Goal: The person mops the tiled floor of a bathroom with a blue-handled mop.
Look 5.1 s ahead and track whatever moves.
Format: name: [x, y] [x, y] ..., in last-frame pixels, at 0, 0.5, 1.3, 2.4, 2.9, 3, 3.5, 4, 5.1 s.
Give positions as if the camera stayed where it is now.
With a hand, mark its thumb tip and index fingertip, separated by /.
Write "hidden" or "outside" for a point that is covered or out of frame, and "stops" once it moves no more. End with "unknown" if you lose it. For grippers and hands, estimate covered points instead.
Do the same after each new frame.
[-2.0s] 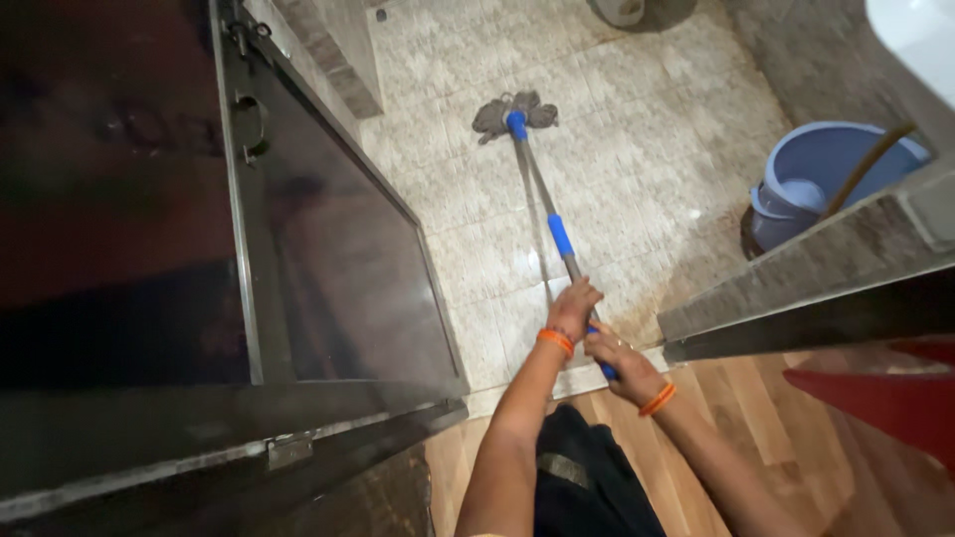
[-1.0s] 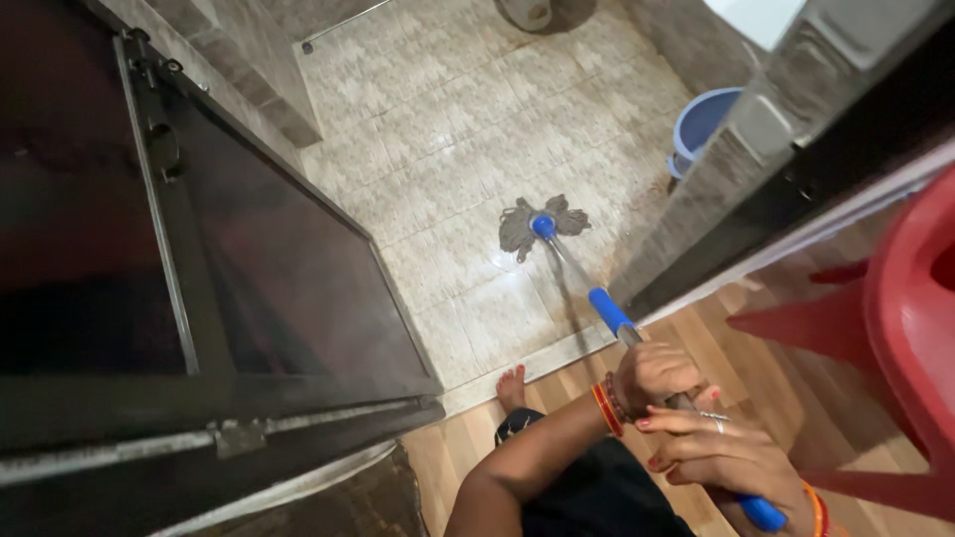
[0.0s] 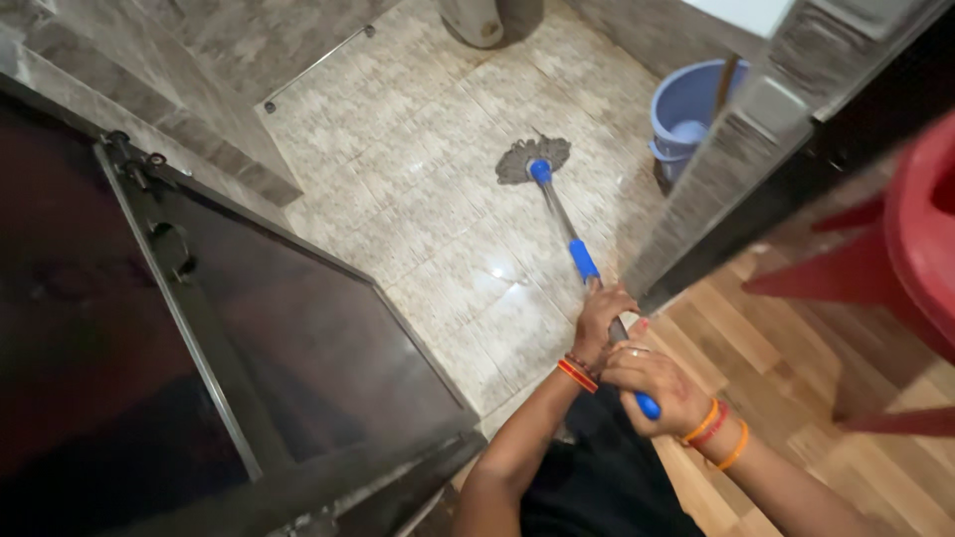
blue-handled string mop: [580, 257] [648, 337] [624, 221] [626, 278] [602, 245] [601, 257] [587, 309] [596, 248] [585, 278]
left hand: [642, 320]/[635, 310] [706, 423]/[692, 418] [630, 305]/[646, 291] [651, 346]/[646, 345] [617, 320]/[627, 309] [619, 333]/[631, 321] [643, 412]/[636, 397] [643, 324]/[628, 327] [639, 389]/[628, 376]
right hand: [626, 389]/[604, 377] [672, 511]/[646, 493] [615, 356]/[609, 343] [624, 414]/[620, 408] [600, 378]/[600, 365] [601, 404]/[601, 391] [592, 497]/[624, 490] [605, 376]/[604, 373] [578, 443]/[550, 429]

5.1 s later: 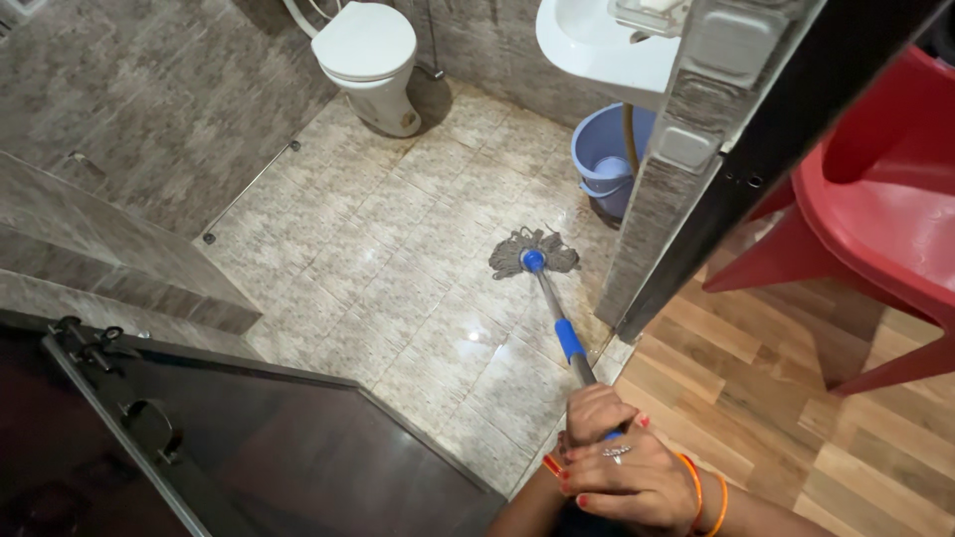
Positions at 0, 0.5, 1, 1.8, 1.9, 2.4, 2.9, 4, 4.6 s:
blue-handled string mop: [567, 336] [554, 272] [550, 279] [612, 400] [599, 381] [558, 272] [587, 343] [552, 285] [593, 341]
left hand: [648, 424]/[634, 415] [618, 331]/[604, 338] [584, 351]/[592, 337] [687, 468]/[680, 477] [677, 445]/[667, 453] [608, 341]/[607, 331] [654, 431]/[651, 412] [626, 348]/[615, 344] [680, 441]/[668, 418]
right hand: [614, 504]/[585, 499] [594, 380]/[579, 364] [597, 409]/[588, 390] outside outside [623, 388]/[612, 370] [660, 487]/[652, 465] [625, 401]/[614, 390] [678, 484]/[668, 454]

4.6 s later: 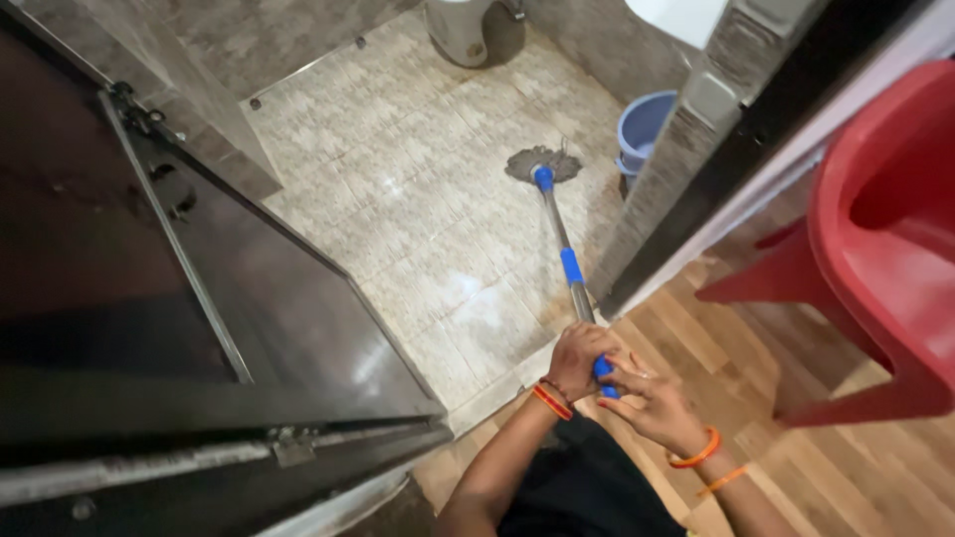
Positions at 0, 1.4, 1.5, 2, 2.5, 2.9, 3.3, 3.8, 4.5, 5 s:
blue-handled string mop: [570, 264] [558, 221] [563, 231] [606, 331] [572, 272] [568, 222] [581, 280] [614, 347] [598, 249] [593, 323]
left hand: [619, 375]/[615, 351] [589, 307]/[594, 293] [600, 318]/[602, 305] [682, 442]/[682, 421] [636, 359]/[632, 335] [602, 284]/[594, 262] [603, 349]/[601, 316] [635, 399]/[625, 401] [602, 299]/[616, 292] [607, 377]/[603, 369]
right hand: [603, 403]/[602, 376] [585, 358]/[586, 324] [593, 366]/[596, 335] [665, 504]/[643, 450] [591, 382]/[577, 368] [570, 323]/[560, 311] [573, 404]/[555, 379] [607, 497]/[588, 485] [575, 359]/[569, 347] [577, 467]/[582, 452]

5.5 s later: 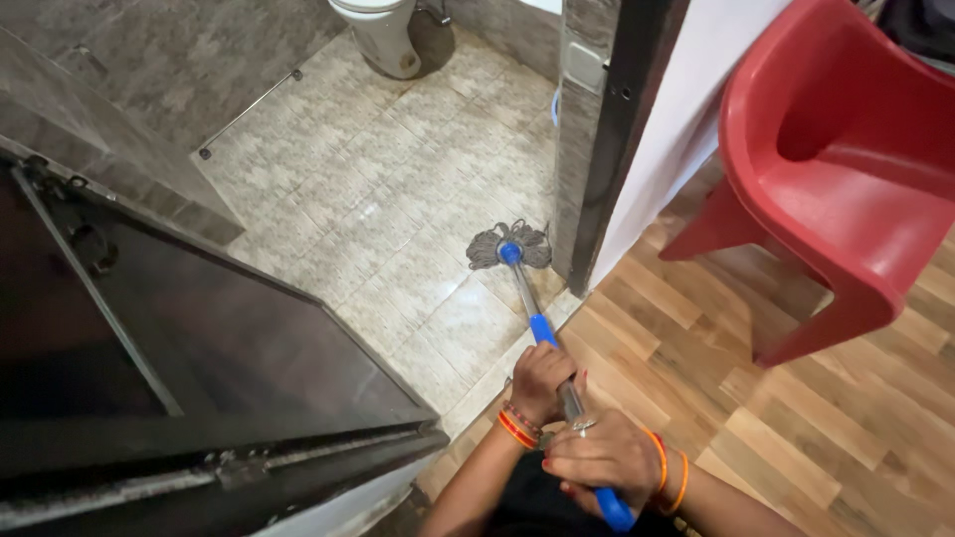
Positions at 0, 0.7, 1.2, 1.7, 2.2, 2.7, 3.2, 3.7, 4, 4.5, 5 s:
blue-handled string mop: [542, 330] [521, 219] [552, 288] [551, 315] [514, 234] [528, 270] [553, 349] [512, 284] [503, 245] [515, 269] [543, 343]
left hand: [583, 373]/[570, 376] [555, 309]/[555, 277] [620, 359]/[620, 351] [628, 400]/[621, 395] [567, 301]/[568, 291] [587, 349]/[585, 342] [647, 429]/[654, 417] [591, 347]/[581, 351] [555, 311]/[548, 311] [557, 361]/[559, 341] [640, 412]/[634, 404]
right hand: [567, 478]/[551, 468] [549, 317]/[545, 282] [599, 398]/[578, 365] [605, 436]/[586, 421] [547, 331]/[535, 306] [567, 389]/[557, 365] [620, 485]/[597, 464] [564, 392]/[544, 384] [530, 349]/[521, 337] [558, 406]/[544, 379] [609, 501]/[596, 477]

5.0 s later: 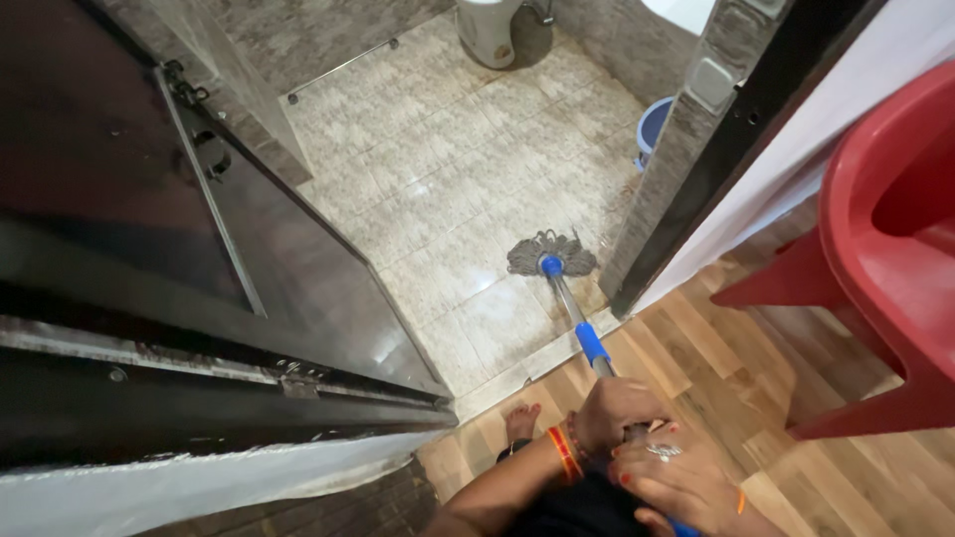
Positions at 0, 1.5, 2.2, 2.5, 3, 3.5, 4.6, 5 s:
blue-handled string mop: [589, 340] [573, 302] [577, 302] [564, 255] [566, 252] [572, 332] [548, 247] [553, 290]
left hand: [673, 431]/[668, 422] [620, 398]/[615, 386] [645, 389]/[627, 390] [602, 340]/[597, 332] [586, 335]/[590, 330] [625, 426]/[616, 421] [572, 324]/[581, 318] [589, 385]/[593, 371]
right hand: [631, 506]/[622, 479] [588, 451]/[607, 446] [606, 455]/[605, 447] [580, 376]/[574, 370] [574, 381]/[561, 371] [625, 500]/[599, 474] [577, 376]/[563, 364] [582, 432]/[578, 422]

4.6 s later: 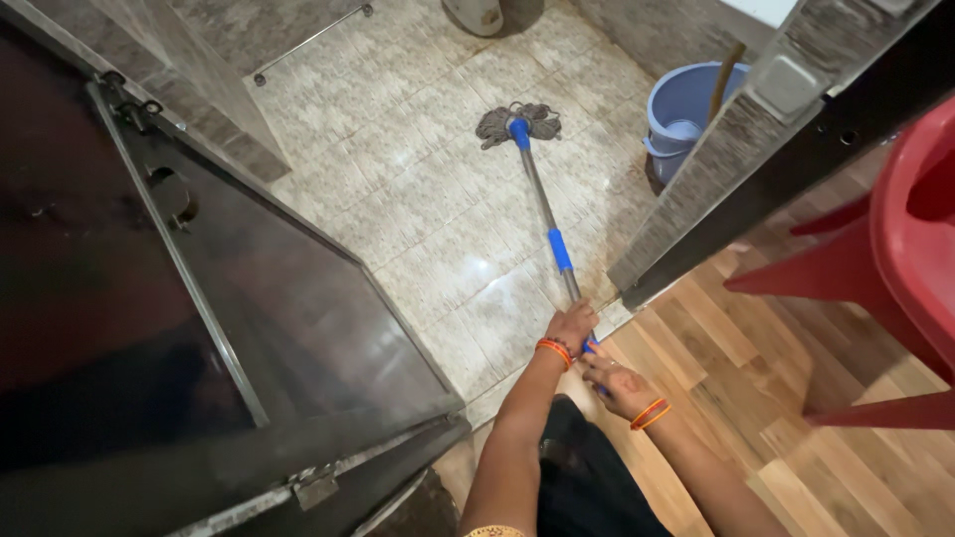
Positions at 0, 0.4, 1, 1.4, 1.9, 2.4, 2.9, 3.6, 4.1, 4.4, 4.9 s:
blue-handled string mop: [558, 249] [573, 307] [607, 356] [562, 286] [563, 265] [607, 347] [617, 370] [558, 236] [586, 300] [605, 351] [577, 286]
left hand: [587, 330]/[596, 324] [614, 404]/[619, 390] [671, 435]/[667, 431] [616, 362]/[610, 360] [598, 342]/[605, 334] [672, 427]/[666, 421] [688, 444]/[684, 446] [590, 324]/[597, 305] [636, 394]/[636, 377] [679, 448]/[677, 432] [625, 359]/[625, 353]
right hand: [597, 388]/[582, 376] [617, 467]/[613, 458] outside/[646, 533] [603, 442]/[588, 433] [609, 404]/[590, 405] [673, 516]/[655, 501] outside [592, 356]/[581, 329] [631, 449]/[623, 420] [665, 495]/[647, 477] [610, 428]/[596, 421]

